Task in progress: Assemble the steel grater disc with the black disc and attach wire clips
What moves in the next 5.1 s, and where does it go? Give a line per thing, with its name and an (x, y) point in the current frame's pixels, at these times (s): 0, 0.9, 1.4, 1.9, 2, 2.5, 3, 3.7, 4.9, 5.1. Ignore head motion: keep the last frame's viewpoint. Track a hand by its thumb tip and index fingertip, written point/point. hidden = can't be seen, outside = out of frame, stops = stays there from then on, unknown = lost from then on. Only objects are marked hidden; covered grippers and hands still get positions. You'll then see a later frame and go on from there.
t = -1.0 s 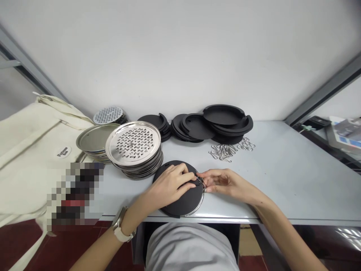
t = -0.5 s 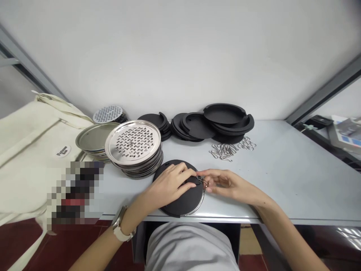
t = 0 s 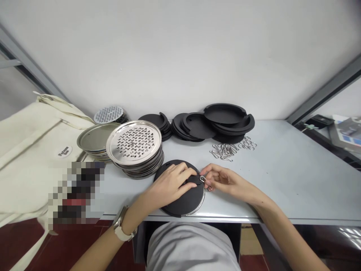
left hand: (195, 185)/(196, 178) (194, 185)/(196, 178) (194, 184)/(189, 182) (198, 184)/(193, 182) stops
right hand: (207, 180)/(202, 177) (206, 188)/(207, 188) (207, 179)/(216, 188) (204, 174)/(216, 188) (204, 174)/(215, 188) (204, 175)/(216, 188) (204, 176)/(217, 187) stops

